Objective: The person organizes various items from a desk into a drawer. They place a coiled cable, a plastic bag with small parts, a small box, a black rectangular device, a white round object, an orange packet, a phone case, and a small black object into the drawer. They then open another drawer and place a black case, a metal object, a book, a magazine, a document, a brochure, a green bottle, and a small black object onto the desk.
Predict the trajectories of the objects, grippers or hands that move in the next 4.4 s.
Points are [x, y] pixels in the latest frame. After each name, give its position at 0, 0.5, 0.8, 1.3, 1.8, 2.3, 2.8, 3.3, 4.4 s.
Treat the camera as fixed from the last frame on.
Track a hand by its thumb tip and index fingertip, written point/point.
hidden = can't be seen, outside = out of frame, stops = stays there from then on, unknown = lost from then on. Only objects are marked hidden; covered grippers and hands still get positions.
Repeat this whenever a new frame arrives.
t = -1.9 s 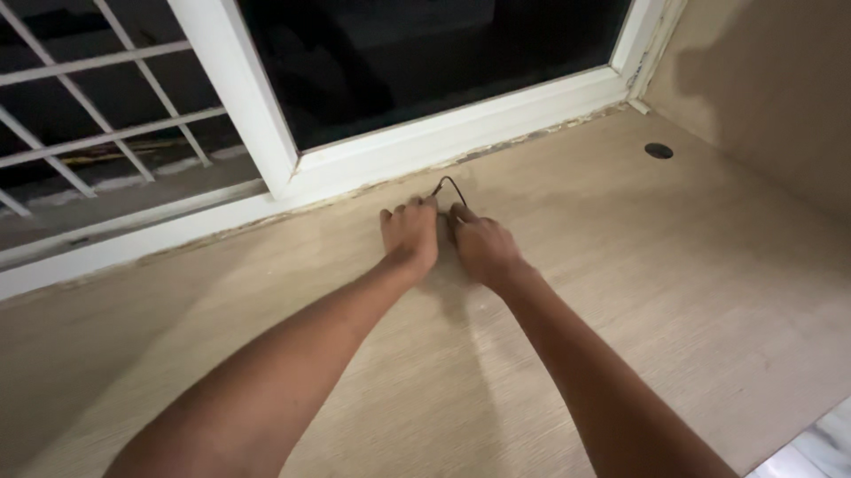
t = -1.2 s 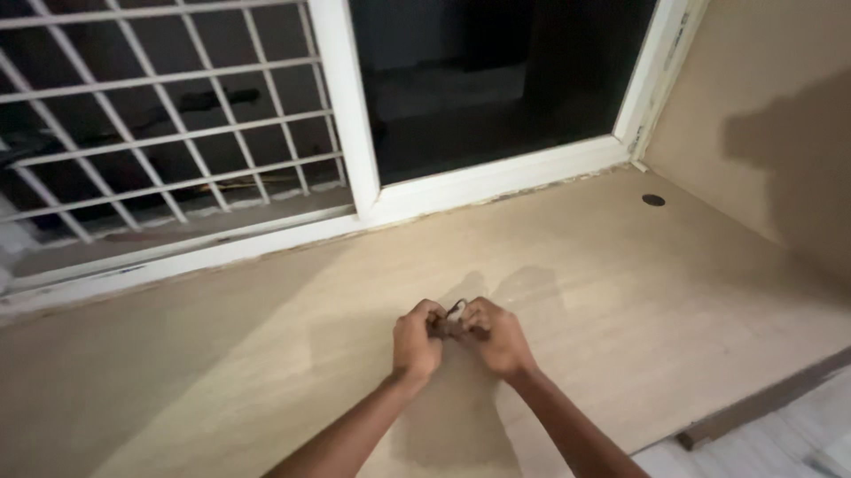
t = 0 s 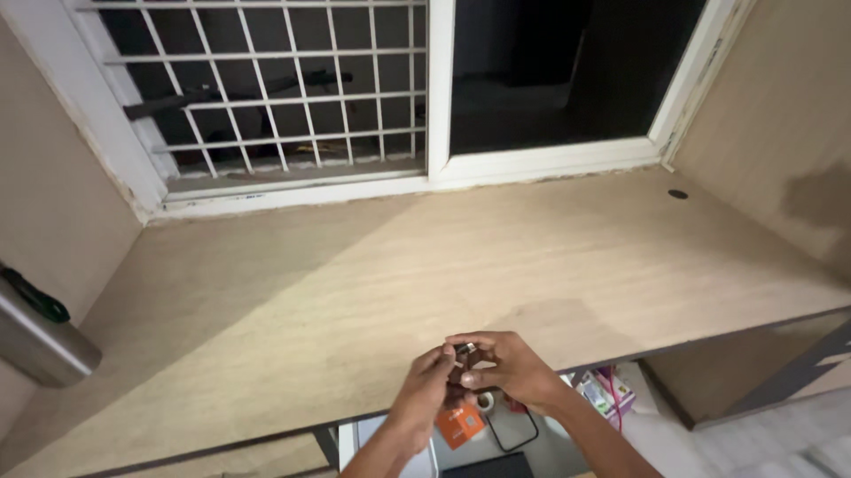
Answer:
short black cable: [463, 356] [485, 427] [490, 423] [500, 409] [501, 410] [500, 398] [500, 398] hidden hidden
white drawer with wooden front: [459, 449] [459, 449] [459, 449] [459, 449] [459, 449] [459, 449] [473, 447] [471, 443] [450, 420]
left hand: [447, 348]/[469, 361] [478, 419]/[487, 429] [476, 447]/[483, 437] [487, 440]/[478, 420] [514, 454]/[510, 450] outside outside outside/[416, 452] [416, 418]/[395, 369]
right hand: [462, 380]/[445, 345] [496, 424]/[487, 410] [509, 430]/[497, 412] [527, 410]/[525, 413] [517, 412]/[510, 404] outside outside/[505, 476] [515, 466]/[510, 464] [489, 408]/[481, 403]

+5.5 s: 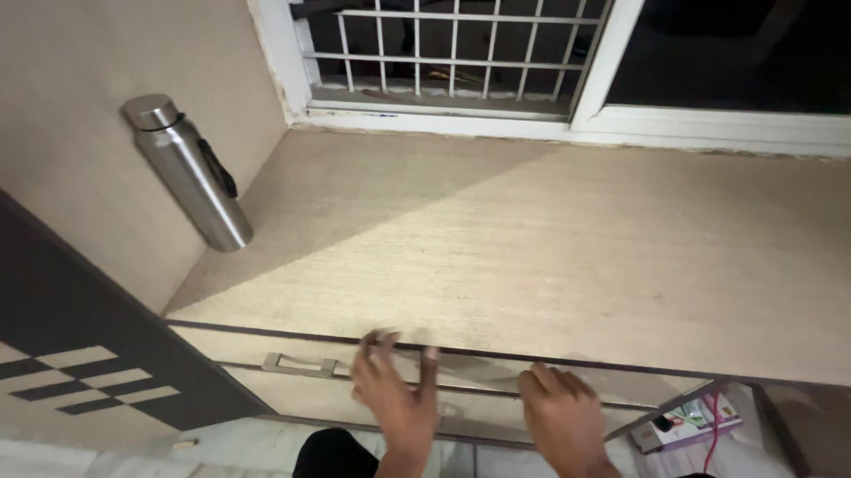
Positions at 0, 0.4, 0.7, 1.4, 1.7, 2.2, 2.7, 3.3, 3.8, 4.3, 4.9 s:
white drawer with wooden front: [300, 356] [300, 356] [300, 356] [300, 356] [300, 356] [300, 356] [300, 356] [300, 356] [302, 371] [285, 385] [260, 434]
left hand: [432, 354]/[397, 333] [392, 397]/[382, 398] [445, 426]/[443, 419] [291, 339]/[265, 349] [245, 324]/[238, 349] [285, 258]/[260, 232] [317, 276]/[312, 257] [251, 339]/[213, 349] [270, 365]/[292, 369] [272, 378]/[290, 377] [160, 452]/[116, 453]
right hand: [534, 392]/[533, 397] outside/[494, 471] [486, 477]/[497, 471] [376, 371]/[357, 355] [307, 353]/[302, 341] [308, 310]/[310, 300] [319, 328]/[319, 295] [318, 367]/[319, 335] [312, 391]/[306, 373] [308, 397]/[303, 381] [323, 458]/[320, 452]

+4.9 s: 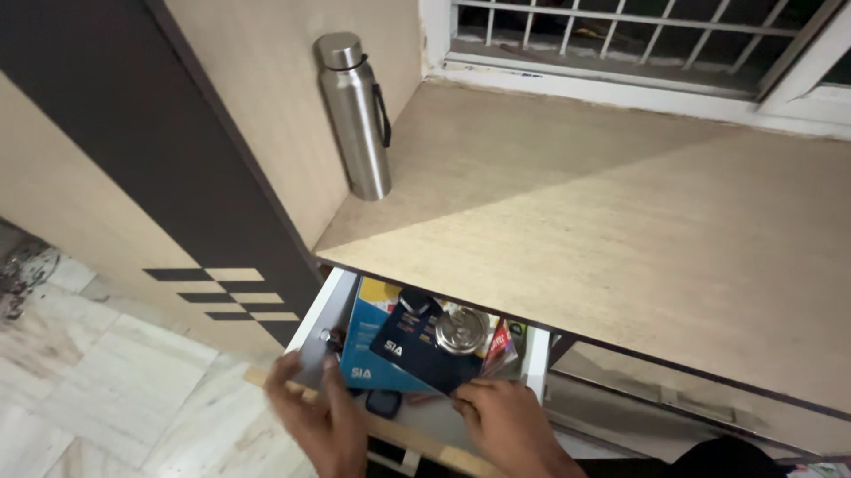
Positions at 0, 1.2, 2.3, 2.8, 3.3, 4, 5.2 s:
small black earbud case: [415, 303] [415, 303] [395, 324] [404, 323] [427, 318] [443, 227] [424, 165]
round steel padlock: [460, 329] [446, 365] [450, 370] [449, 390] stops
left hand: [333, 368]/[301, 361] [399, 364]/[381, 315] [413, 353]/[412, 320] [414, 346]/[403, 292] [441, 349]/[426, 292] [441, 254]/[431, 213] [419, 183]/[413, 155]
right hand: [462, 407]/[457, 400] [448, 383]/[446, 344] [446, 395]/[453, 354] [425, 379]/[431, 350] [446, 315]/[449, 310] [451, 248]/[450, 218] [425, 175]/[425, 156]

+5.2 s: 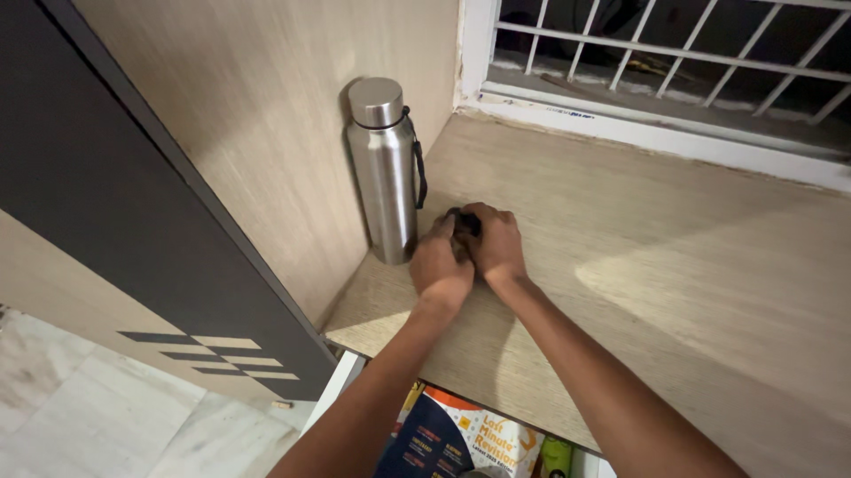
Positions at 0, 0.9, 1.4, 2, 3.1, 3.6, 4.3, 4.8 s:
round steel padlock: [484, 474] [484, 474] [455, 475] [491, 453] [536, 223] [531, 191] [539, 193] [539, 193]
left hand: [459, 246]/[453, 210] [448, 463]/[453, 456] outside/[453, 461] outside [530, 233]/[531, 229] [524, 206]/[525, 198] [519, 248]/[518, 231] [489, 427]/[499, 411]
right hand: [465, 233]/[466, 210] outside outside/[475, 474] outside/[514, 477] [541, 237]/[553, 221] [536, 200]/[545, 184] [525, 230]/[543, 175] [511, 404]/[497, 393]

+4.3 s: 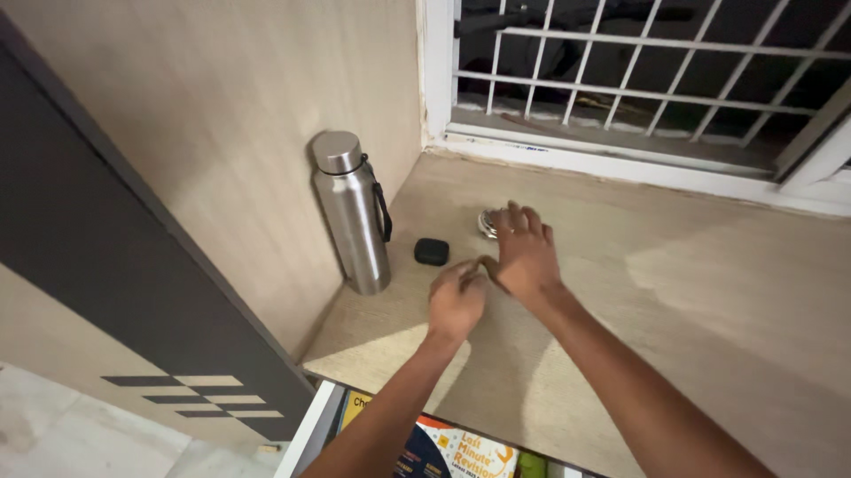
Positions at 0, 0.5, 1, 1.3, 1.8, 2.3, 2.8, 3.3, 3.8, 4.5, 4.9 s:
navy and orange physics book: [455, 451] [455, 451] [447, 465] [442, 461] [431, 468] [480, 461] [639, 351] [708, 337] [678, 315] [684, 312] [702, 314]
left hand: [478, 277]/[478, 263] [454, 442]/[464, 427] [409, 476]/[392, 454] [413, 476]/[388, 443] outside/[378, 439] [366, 476]/outside [600, 365]/[593, 385] [692, 348]/[662, 313] [666, 329]/[654, 302] [651, 336]/[643, 309] [526, 390]/[533, 374]
right hand: [483, 261]/[494, 212] [471, 418]/[459, 409] outside outside outside [581, 437]/[562, 436] [720, 316]/[713, 305] [761, 326]/[769, 305] [714, 316]/[733, 289] [707, 315]/[727, 297] [601, 368]/[598, 356]

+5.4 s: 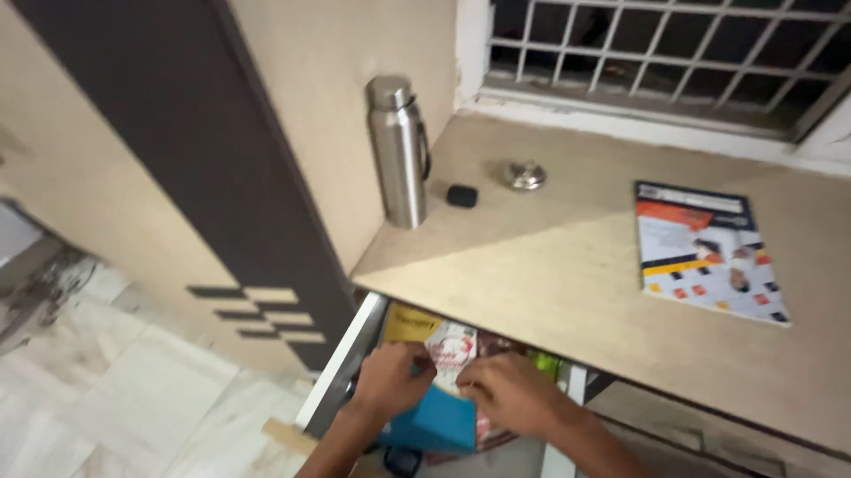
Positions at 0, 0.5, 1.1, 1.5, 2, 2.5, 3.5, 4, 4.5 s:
yellow and blue chemistry book: [428, 378] [425, 375] [426, 377] [422, 379] [444, 384] [442, 410] [443, 386] [583, 320] [718, 259]
left hand: [432, 364]/[428, 363] [441, 371]/[421, 334] [433, 375]/[418, 334] [422, 365]/[402, 331] [412, 368]/[376, 344] [406, 384]/[402, 371] [383, 394]/[378, 374] [534, 311]/[528, 297] [658, 257]/[645, 246]
right hand: [469, 389]/[465, 383] [488, 386]/[477, 332] [462, 371]/[484, 324] [453, 370]/[463, 348] [491, 397]/[496, 368] [498, 414]/[500, 389] [503, 421]/[509, 379] [649, 327]/[664, 294] [772, 252]/[786, 230]

